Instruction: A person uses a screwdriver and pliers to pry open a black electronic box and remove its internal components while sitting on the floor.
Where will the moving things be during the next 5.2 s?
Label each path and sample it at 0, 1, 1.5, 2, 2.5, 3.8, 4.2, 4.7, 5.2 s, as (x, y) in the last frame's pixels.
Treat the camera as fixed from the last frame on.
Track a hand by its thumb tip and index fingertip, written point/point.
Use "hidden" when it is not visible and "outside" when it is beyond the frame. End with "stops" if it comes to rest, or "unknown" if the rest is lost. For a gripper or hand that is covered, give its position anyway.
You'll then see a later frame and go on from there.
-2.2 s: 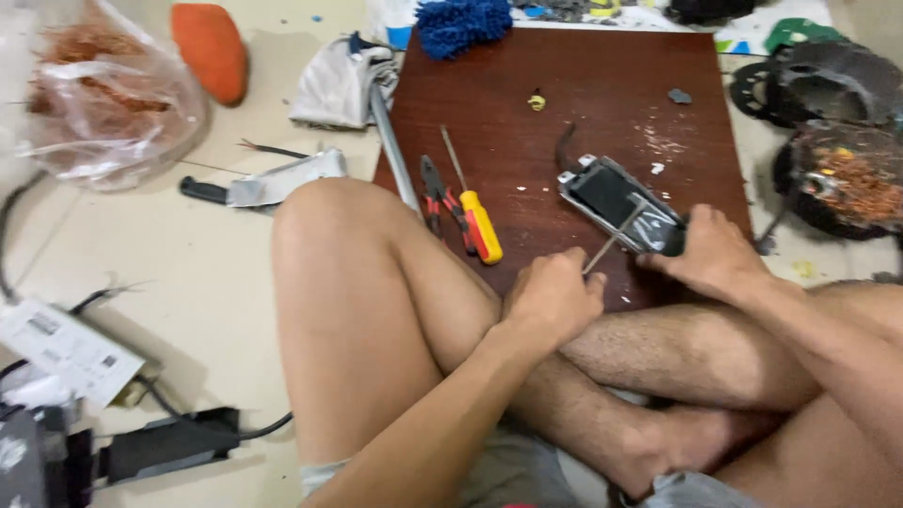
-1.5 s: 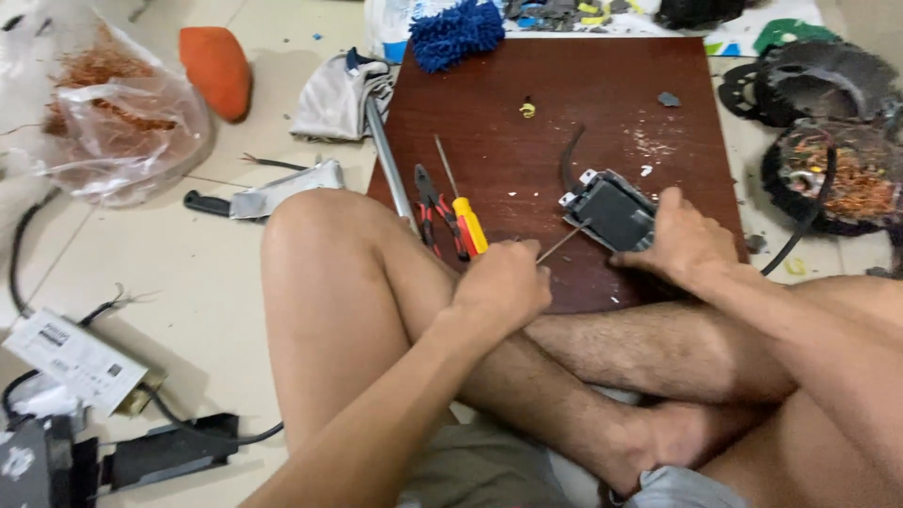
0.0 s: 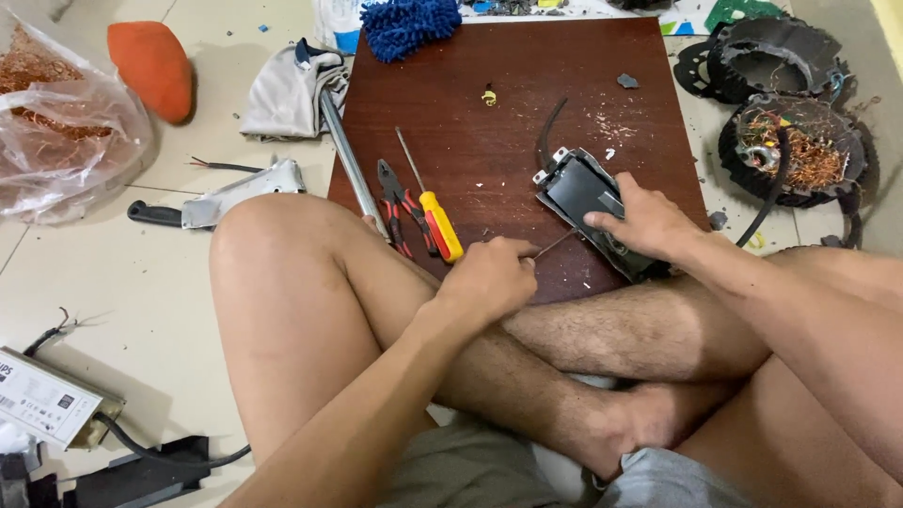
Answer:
black electronic box: (598, 212) (605, 197) (610, 197) (609, 206) (614, 212) (608, 207) (612, 210) (605, 205) (610, 242)
blue-handled screwdriver: (538, 254) (550, 247) (551, 244) (576, 259) (581, 264) (579, 261) (573, 267) (541, 257) (511, 259)
left hand: (525, 262)/(540, 260) (542, 255)/(519, 275) (545, 243)/(519, 270) (559, 281)/(550, 290) (554, 288)/(552, 292) (560, 283)/(548, 284) (566, 273)/(563, 273) (534, 273)/(520, 273) (506, 270)/(502, 268)
right hand: (589, 219)/(614, 189) (586, 198)/(618, 188) (597, 178)/(626, 180) (600, 195)/(634, 195) (598, 199)/(635, 201) (593, 190)/(620, 195) (599, 186)/(621, 195) (580, 229)/(623, 179) (613, 284)/(593, 216)

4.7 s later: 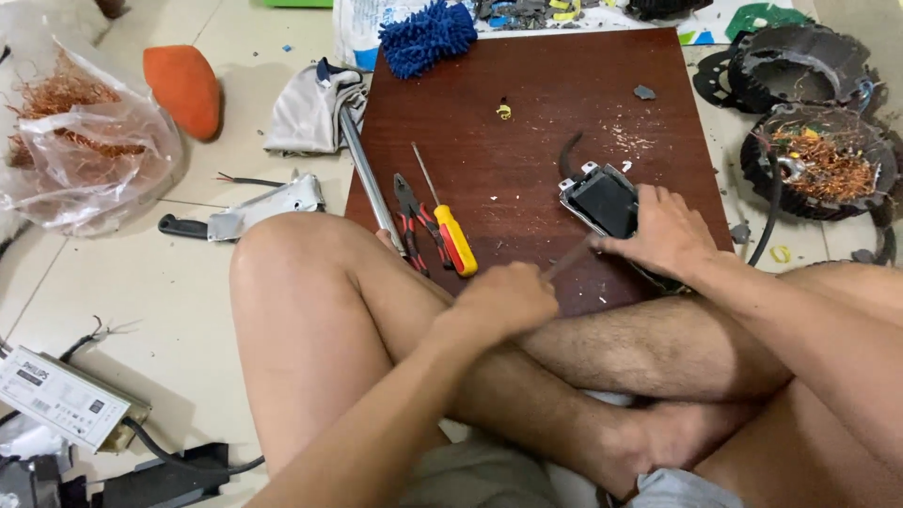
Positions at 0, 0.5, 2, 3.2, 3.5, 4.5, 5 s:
black electronic box: (618, 219) (624, 256) (628, 255) (636, 253) (623, 255) (607, 265) (608, 268)
blue-handled screwdriver: (553, 271) (522, 273) (527, 261) (530, 261) (524, 255) (543, 270) (544, 287)
black plastic sheet: hidden hidden (688, 206) outside outside stops
left hand: (545, 287)/(532, 287) (517, 285)/(513, 282) (516, 266)/(527, 262) (516, 269)/(520, 270) (515, 266)/(516, 262) (533, 286)/(540, 287) (543, 309)/(547, 298)
right hand: (593, 242)/(638, 191) (629, 297)/(608, 229) (671, 211)/(685, 206) (733, 158)/(718, 178) (628, 292)/(605, 225) (580, 293)/(603, 250) (575, 297)/(598, 258)

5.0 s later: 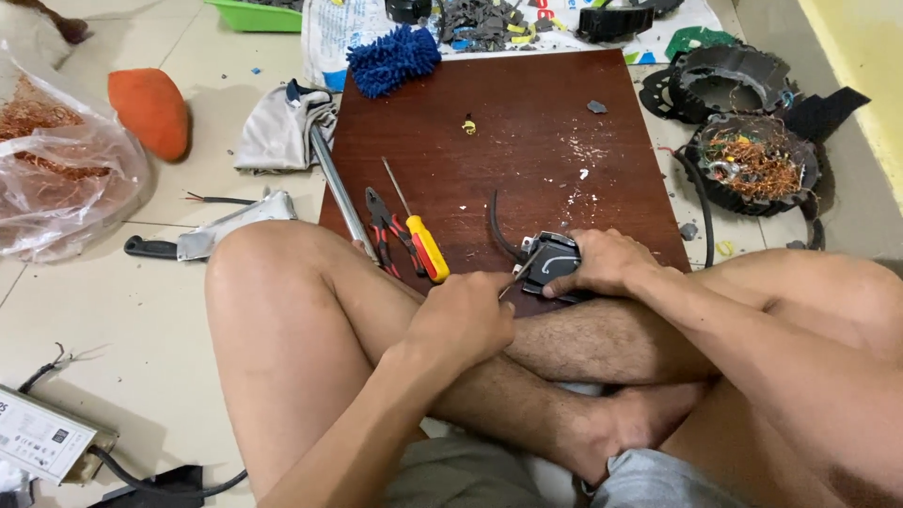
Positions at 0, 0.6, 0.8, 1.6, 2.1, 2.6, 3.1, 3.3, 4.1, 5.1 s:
black electronic box: (567, 265) (569, 267) (567, 267) (568, 259) (572, 252) (566, 258) (571, 251) (570, 254) (570, 247) (565, 262)
blue-handled screwdriver: (509, 285) (517, 280) (521, 279) (532, 275) (539, 273) (543, 273) (547, 273) (538, 271) (489, 243) (522, 255)
left hand: (508, 306)/(513, 296) (506, 298)/(516, 297) (503, 298)/(506, 293) (539, 265)/(532, 259) (527, 319)/(535, 288) (521, 261)/(517, 257) (552, 307)/(545, 284) (545, 299)/(535, 277) (494, 255)/(497, 245) (510, 258)/(503, 258)
right hand: (541, 295)/(561, 259) (543, 291)/(562, 258) (541, 293)/(559, 258) (541, 294)/(560, 266) (549, 279)/(565, 253) (549, 289)/(570, 250) (547, 276)/(581, 246) (546, 277)/(580, 243) (548, 271)/(582, 235) (547, 286)/(564, 250)

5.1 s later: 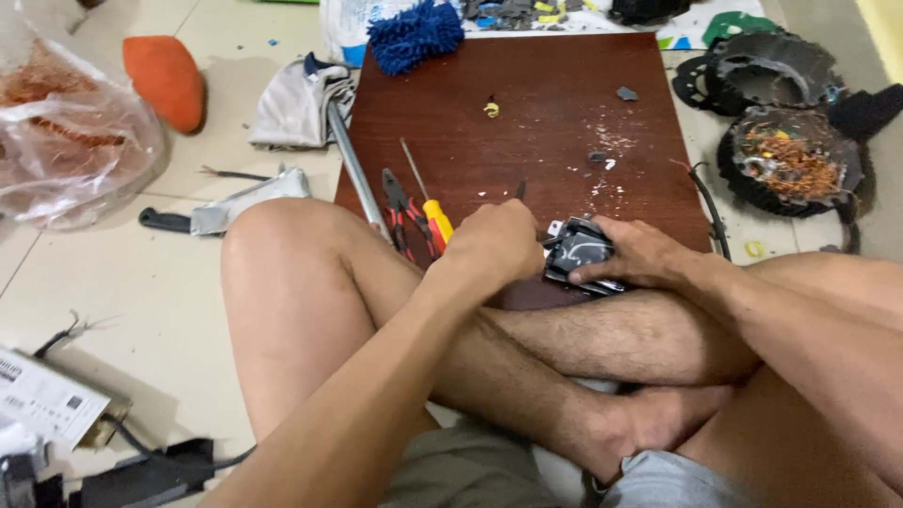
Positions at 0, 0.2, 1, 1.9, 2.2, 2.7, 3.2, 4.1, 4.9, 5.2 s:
black electronic box: (588, 255) (584, 254) (592, 251) (585, 232) (595, 241) (601, 235) (599, 231) (606, 230) (599, 240) (600, 235)
blue-handled screwdriver: (545, 246) (525, 249) hidden hidden hidden (531, 227) (481, 202) (500, 219) stops
yellow-handled screwdriver: (432, 207) (432, 207) (432, 207) (432, 207) (432, 207) (432, 207) (432, 207) (444, 204) (527, 248) (525, 258)
left hand: (532, 249)/(525, 248) (520, 254)/(520, 253) (555, 263)/(552, 266) (602, 255)/(596, 270) (585, 300)/(571, 260) (531, 243)/(532, 231) (477, 235)/(476, 224) (453, 220)/(437, 224) (514, 274)/(520, 245) (515, 283)/(520, 260)
right hand: (567, 278)/(585, 242) (571, 277)/(590, 242) (575, 280)/(590, 236) (589, 266)/(595, 234) (585, 268)/(599, 231) (580, 251)/(615, 212) (578, 265)/(602, 199) (584, 263)/(611, 201) (573, 280)/(602, 215) (574, 276)/(607, 212)

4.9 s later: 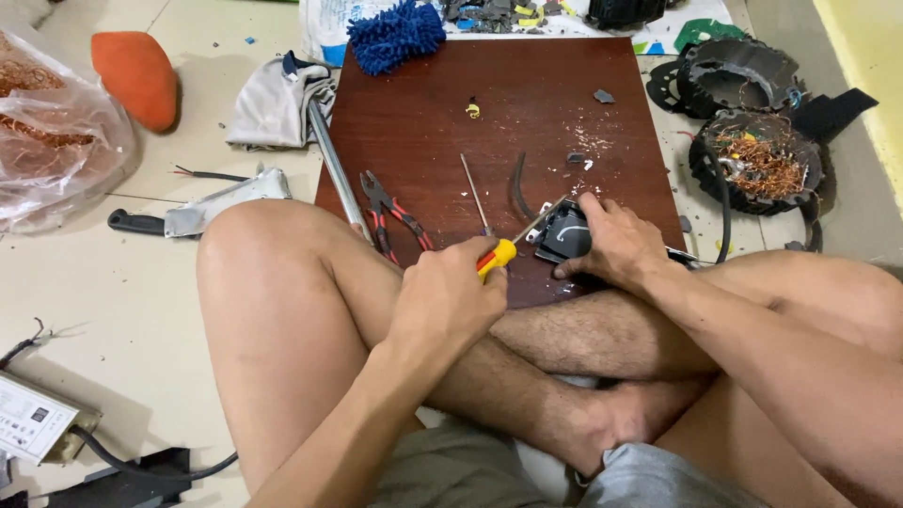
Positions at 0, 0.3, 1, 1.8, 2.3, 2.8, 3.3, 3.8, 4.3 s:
yellow-handled screwdriver: (508, 248) (506, 259) (521, 255) (543, 258) (537, 273) (520, 253) (520, 281) (526, 272) (520, 267)
left hand: (496, 274)/(502, 246) (497, 283)/(501, 261) (508, 289)/(516, 262) (531, 255)/(555, 271) (535, 275)/(534, 289) (516, 275)/(504, 272) (530, 310)/(504, 298) (538, 294)/(506, 288) (514, 279)/(485, 289)
right hand: (554, 280)/(581, 215) (555, 275)/(586, 212) (556, 280)/(583, 218) (566, 271)/(590, 217) (566, 275)/(587, 221) (562, 274)/(590, 219) (567, 274)/(589, 221) (574, 262)/(595, 217) (573, 265)/(595, 216)

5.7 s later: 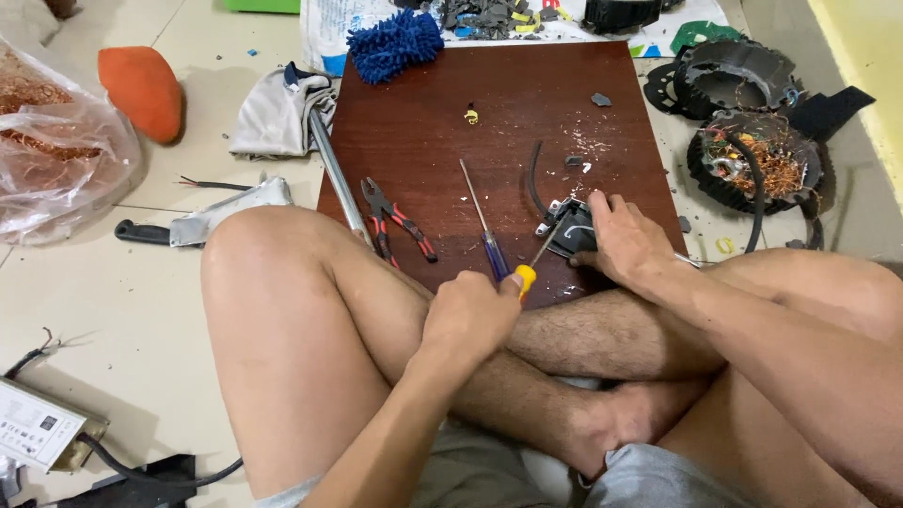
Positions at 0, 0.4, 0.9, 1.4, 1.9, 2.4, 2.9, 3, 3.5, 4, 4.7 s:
yellow-handled screwdriver: (526, 274) (525, 273) (521, 268) (519, 270) (522, 260) (523, 256) (523, 251) (520, 255) (529, 263) (535, 262) (525, 240)
left hand: (510, 275)/(489, 298) (508, 279)/(482, 301) (513, 274)/(484, 298) (514, 288)/(481, 286) (525, 281)/(483, 260) (522, 279)/(487, 257) (507, 289)/(494, 259) (518, 283)/(499, 273) (530, 288)/(516, 272) (534, 278)/(518, 267) (511, 250)/(500, 249)

